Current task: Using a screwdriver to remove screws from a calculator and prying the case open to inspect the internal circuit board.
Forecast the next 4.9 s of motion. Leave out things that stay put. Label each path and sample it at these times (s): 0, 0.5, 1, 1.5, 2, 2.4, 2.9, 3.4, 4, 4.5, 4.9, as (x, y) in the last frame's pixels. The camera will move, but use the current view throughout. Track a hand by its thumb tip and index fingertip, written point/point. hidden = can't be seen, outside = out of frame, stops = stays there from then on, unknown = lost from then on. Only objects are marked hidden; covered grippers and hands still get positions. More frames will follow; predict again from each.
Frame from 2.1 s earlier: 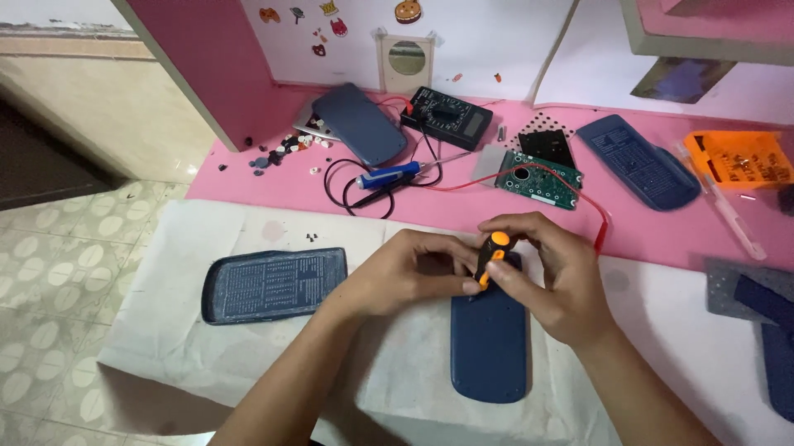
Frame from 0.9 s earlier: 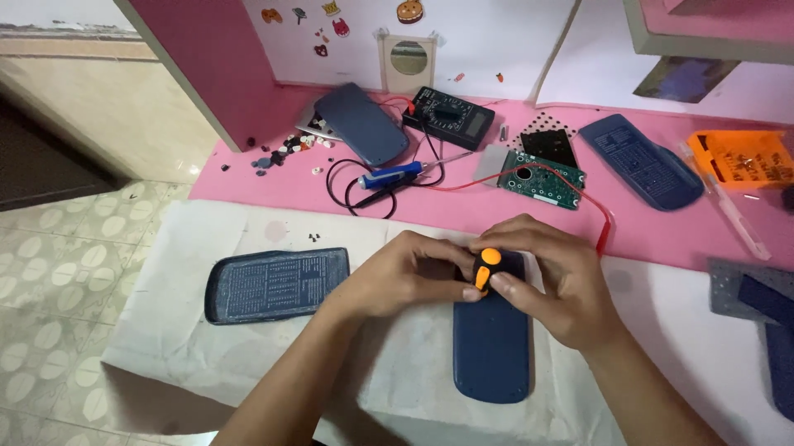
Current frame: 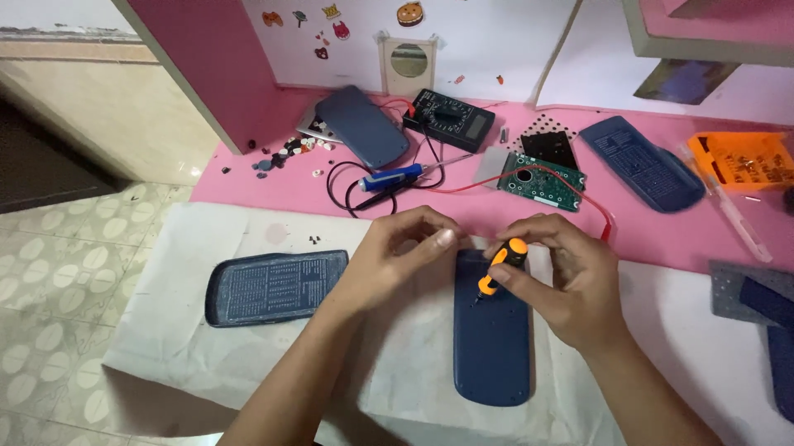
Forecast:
orange and black screwdriver: (500, 268) (544, 224) (539, 225) (538, 225) (538, 225) (542, 223) (551, 219) (550, 220) (553, 217) (612, 374) (594, 397)
left hand: (457, 236)/(466, 233) (476, 279)/(482, 263) (475, 274)/(480, 263) (476, 271)/(470, 276) (476, 275)/(479, 268) (475, 271)/(474, 274) (322, 230)/(322, 224) (301, 234)/(308, 234) (446, 404)/(454, 304) (468, 396)/(492, 336) (504, 402)/(526, 353)
right hand: (490, 267)/(499, 235) (573, 206)/(573, 186) (563, 210)/(565, 189) (562, 208)/(563, 190) (562, 209)/(563, 189) (567, 208)/(566, 187) (579, 204)/(581, 185) (576, 203)/(579, 182) (577, 210)/(586, 186) (620, 369)/(640, 343) (601, 398)/(619, 376)

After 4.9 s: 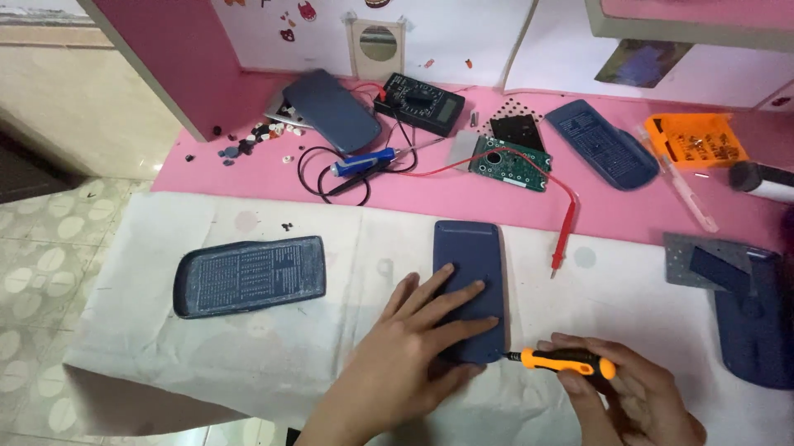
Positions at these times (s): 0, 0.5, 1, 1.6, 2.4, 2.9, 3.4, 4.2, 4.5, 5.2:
orange and black screwdriver: (558, 361) (548, 359) (548, 357) (544, 358) (511, 351) (514, 353) (533, 357) (550, 348) (560, 342) (564, 339)
left hand: (476, 372)/(496, 325) (474, 370)/(492, 324) (474, 372)/(492, 323) (474, 372)/(492, 323) (491, 359)/(509, 346) (488, 379)/(509, 338) (480, 376)/(507, 335) (482, 371)/(511, 329) (486, 370)/(515, 330) (499, 366)/(503, 346)
right hand: (565, 361)/(581, 339) (556, 363)/(574, 343) (553, 365)/(575, 339) (547, 359)/(559, 335) (519, 366)/(510, 336) (526, 363)/(511, 333) (538, 368)/(544, 334) (549, 367)/(583, 327) (568, 355)/(600, 318) (584, 355)/(599, 316)

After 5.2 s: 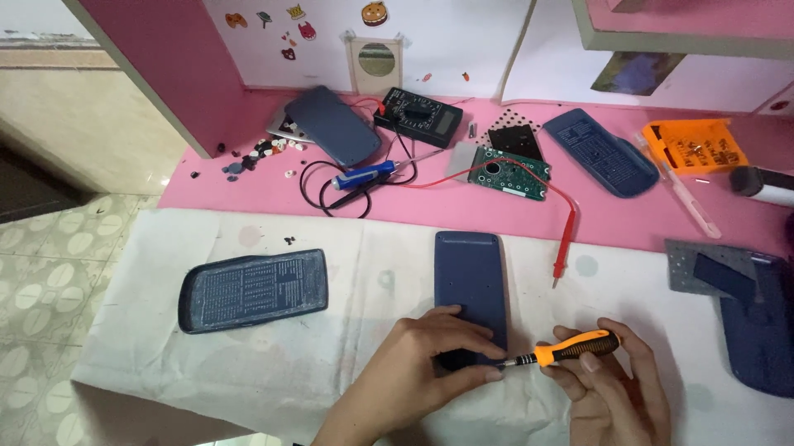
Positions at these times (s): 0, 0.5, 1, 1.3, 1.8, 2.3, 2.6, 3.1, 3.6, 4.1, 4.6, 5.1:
orange and black screwdriver: (566, 349) (573, 348) (579, 349) (580, 349) (580, 351) (551, 352) (506, 348) (506, 352) (513, 350) stops
left hand: (499, 378)/(503, 358) (497, 368)/(497, 356) (269, 228)/(266, 227) (269, 231)/(269, 232) (277, 230)/(277, 230) (416, 377)/(418, 325) (452, 388)/(467, 341) (444, 377)/(467, 346) stops
right hand: (586, 365)/(601, 326) (595, 368)/(610, 327) (601, 366)/(617, 327) (605, 367)/(622, 330) (609, 370)/(622, 330) (558, 365)/(593, 333) (509, 360)/(538, 319) (505, 366)/(536, 322) (514, 359)/(541, 321) stops

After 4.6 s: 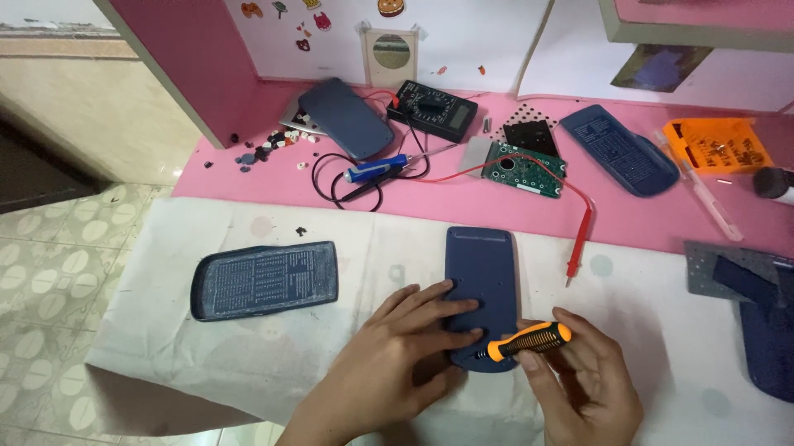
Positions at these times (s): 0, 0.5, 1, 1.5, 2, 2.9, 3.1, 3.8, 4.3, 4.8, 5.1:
orange and black screwdriver: (522, 342) (522, 343) (496, 354) (477, 356) (486, 361) (480, 351) (486, 356) (483, 365) (481, 372) (518, 339) (520, 327)
left hand: (453, 371)/(480, 341) (455, 373)/(482, 340) (454, 374)/(479, 344) (470, 397)/(480, 339) (462, 383)/(474, 330) (489, 394)/(477, 340) (469, 377)/(470, 338) (465, 377)/(465, 349) (467, 374)/(471, 355) (477, 385)/(476, 353) (471, 375)/(470, 351)
right hand: (520, 351)/(553, 314) (522, 354)/(554, 315) (496, 363)/(510, 325) (492, 363)/(463, 342) (491, 379)/(458, 336) (463, 374)/(498, 357) (488, 371)/(478, 357) (508, 383)/(450, 377) (511, 373)/(452, 371) (555, 346)/(503, 319) (563, 332)/(547, 298)

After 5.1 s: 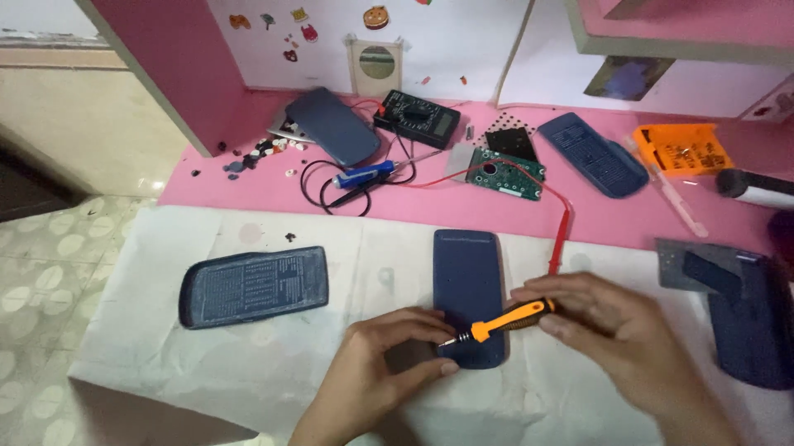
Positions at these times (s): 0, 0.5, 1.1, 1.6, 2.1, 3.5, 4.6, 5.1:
orange and black screwdriver: (502, 321) (512, 332) (551, 301) (546, 302) (547, 303) (545, 301) (575, 305) (589, 300)
left hand: (457, 367)/(455, 344) (449, 349)/(455, 340) (273, 231)/(274, 229) (276, 231)/(280, 227) (264, 237)/(269, 226) (269, 225)/(289, 196) (475, 380)/(459, 266) (464, 360)/(455, 262)
right hand: (543, 324)/(527, 292) (550, 340)/(547, 308) (596, 323)/(597, 293) (588, 322)/(591, 293) (591, 320)/(592, 292) (591, 319)/(591, 292) (632, 310)/(614, 295) (648, 309)/(625, 295)

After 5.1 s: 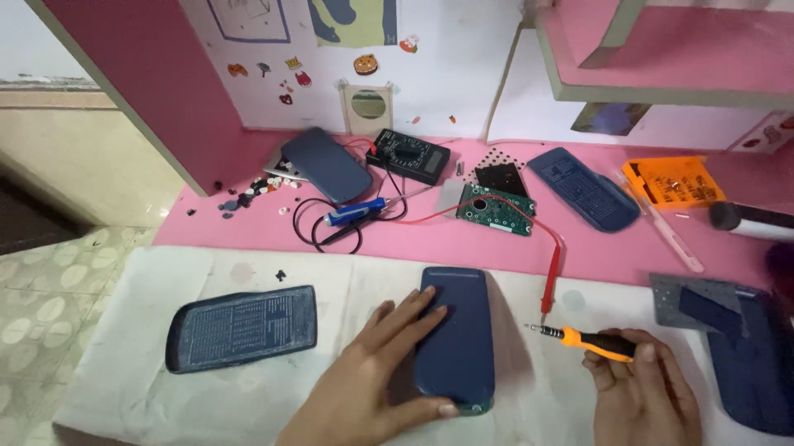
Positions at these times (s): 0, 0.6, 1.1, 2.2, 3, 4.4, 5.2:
orange and black screwdriver: (587, 341) (560, 357) (556, 352) (573, 358) (575, 361) (579, 364) (581, 363)
dark blue calculator back panel: (454, 338) (392, 268) (402, 272) (384, 351) (384, 351) (365, 372) (241, 348)
blue slide cover with printed reference table: (242, 328) (242, 328) (242, 328) (242, 328) (227, 364) (152, 338) (152, 338)
left hand: (453, 413)/(444, 307) (323, 293)/(358, 292) (378, 314)/(374, 293) (281, 408)/(277, 366) (263, 394)/(252, 359) (413, 433)/(387, 371) (263, 387)/(262, 343)
right hand: (647, 352)/(624, 335) (623, 353)/(599, 343) (612, 350)/(594, 341) (639, 354)/(611, 343) (642, 356)/(614, 343) (645, 356)/(617, 344) (649, 355)/(619, 345)

